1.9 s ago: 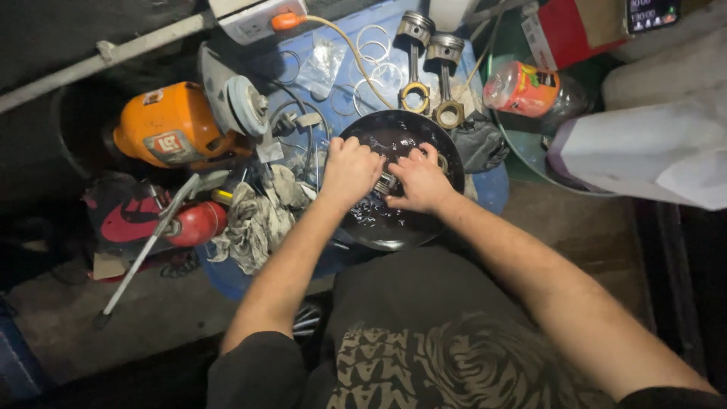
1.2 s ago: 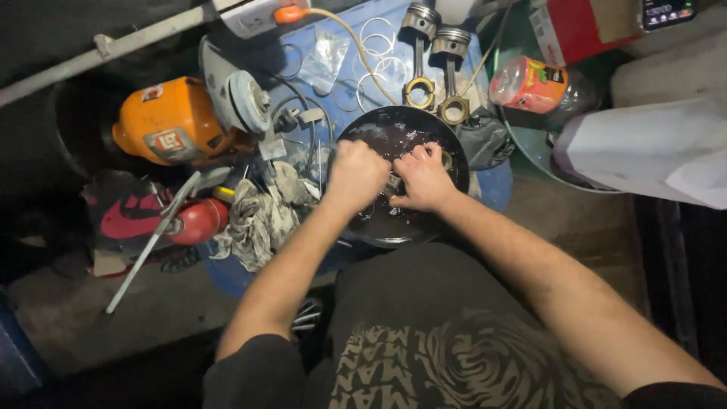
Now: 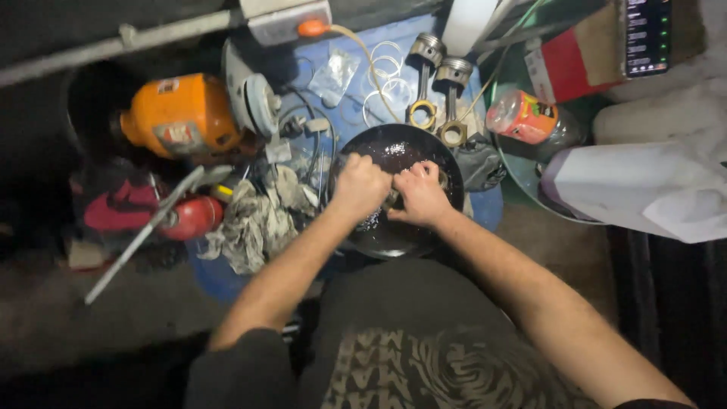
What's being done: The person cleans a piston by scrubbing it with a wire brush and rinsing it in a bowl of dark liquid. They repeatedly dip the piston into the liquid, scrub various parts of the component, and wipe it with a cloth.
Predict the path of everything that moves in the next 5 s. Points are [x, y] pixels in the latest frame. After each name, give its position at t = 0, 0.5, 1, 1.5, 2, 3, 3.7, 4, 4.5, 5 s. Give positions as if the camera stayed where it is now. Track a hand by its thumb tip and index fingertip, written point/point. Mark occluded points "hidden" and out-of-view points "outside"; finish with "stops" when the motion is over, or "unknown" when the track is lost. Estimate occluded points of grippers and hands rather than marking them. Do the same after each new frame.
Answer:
left hand: [391, 178]/[380, 185] [372, 157]/[361, 167] [387, 170]/[376, 180] [390, 181]/[381, 186] [398, 180]/[387, 188] [396, 183]/[384, 185] [381, 172]/[372, 178] [382, 173]/[374, 180] [383, 175]/[374, 182] [383, 176]/[373, 186]

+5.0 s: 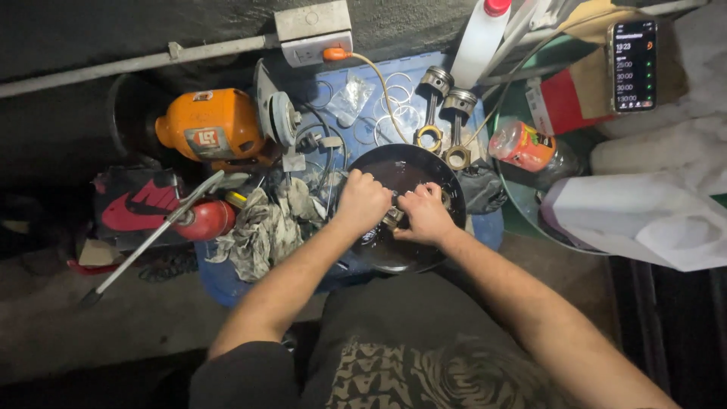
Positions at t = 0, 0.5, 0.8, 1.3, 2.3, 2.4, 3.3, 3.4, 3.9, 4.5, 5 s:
small wire brush: [370, 202] [357, 197] [367, 197] [365, 192] hidden hidden [356, 188] [367, 196] [370, 194] [364, 194] [365, 190]
left hand: [390, 192]/[380, 201] [373, 190]/[367, 197] [383, 186]/[378, 194] [385, 179]/[378, 187] [377, 176]/[375, 181] [379, 181]/[375, 190] [381, 188]/[370, 193] [391, 202]/[382, 204] [389, 199]/[383, 204] [382, 195]/[375, 199] [386, 194]/[378, 200]

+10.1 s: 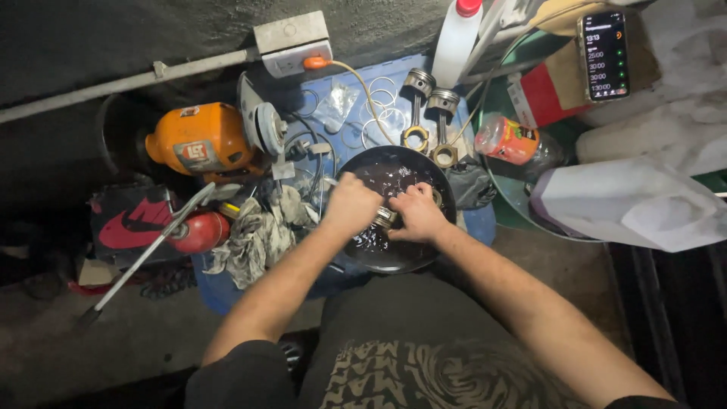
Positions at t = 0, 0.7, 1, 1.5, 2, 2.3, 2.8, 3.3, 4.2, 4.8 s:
metal piston with connecting rod: [387, 217] [384, 215] [387, 215] [385, 217] [389, 218] [394, 218] [384, 217] [380, 200] [385, 201] [386, 203]
small wire brush: [357, 199] [345, 193] [354, 195] [349, 197] [360, 199] [366, 207] [334, 212] [341, 209] [342, 210] [350, 205]
left hand: [378, 197]/[372, 205] [374, 188]/[363, 197] [377, 194]/[370, 202] [374, 195]/[364, 203] [390, 202]/[377, 205] [396, 202]/[384, 208] [361, 204]/[347, 210] [376, 220]/[359, 197] [365, 201]/[357, 202] [375, 202]/[362, 205]
right hand: [389, 237]/[398, 212] [390, 236]/[397, 211] [389, 235]/[396, 211] [390, 237]/[397, 214] [391, 237]/[394, 211] [390, 237]/[395, 213] [389, 237]/[394, 214] [383, 218]/[393, 212] [379, 223]/[402, 202] [385, 219]/[401, 202]

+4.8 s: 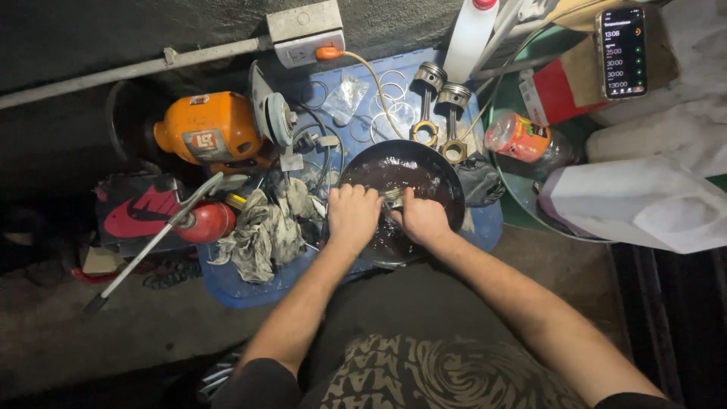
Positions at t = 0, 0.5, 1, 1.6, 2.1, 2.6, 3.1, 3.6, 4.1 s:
small wire brush: [359, 200] [360, 197] [361, 188] [363, 190] [361, 191] [368, 191] [366, 194] [358, 182] [364, 192]
left hand: [384, 197]/[371, 201] [382, 191]/[373, 199] [382, 185]/[374, 195] [387, 189]/[383, 196] [384, 190]/[373, 197] [392, 188]/[384, 194] [388, 194]/[379, 203] [376, 174]/[367, 183] [386, 188]/[377, 195]

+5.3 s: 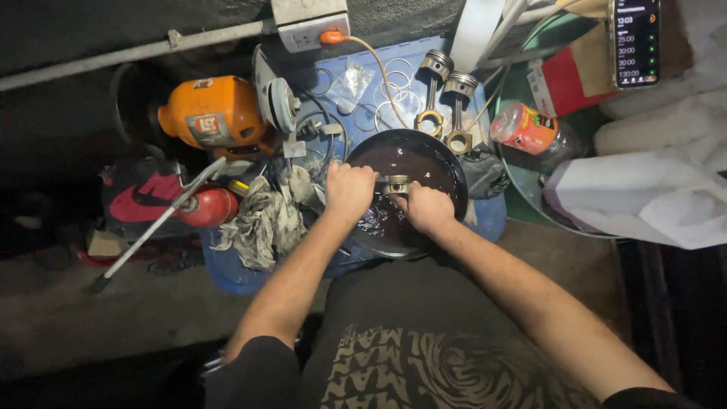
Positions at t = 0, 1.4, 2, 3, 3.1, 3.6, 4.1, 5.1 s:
metal piston with connecting rod: [398, 186] [387, 181] [392, 169] [387, 188] [385, 184] [391, 195] [395, 187] [398, 178]
small wire brush: [361, 178] [349, 185] [362, 177] [333, 191] [334, 190] [334, 189] [334, 190] [368, 182]
left hand: [377, 173]/[365, 180] [365, 186]/[358, 184] [369, 184]/[364, 180] [353, 193]/[344, 194] [352, 192]/[344, 194] [352, 193]/[344, 194] [354, 194]/[344, 195] [379, 184]/[369, 185]
right hand: [399, 200]/[416, 197] [403, 197]/[408, 183] [381, 188]/[399, 163] [417, 189]/[411, 181] [412, 187]/[408, 181] [395, 217]/[397, 179] [386, 208]/[406, 185] [407, 193]/[415, 189]

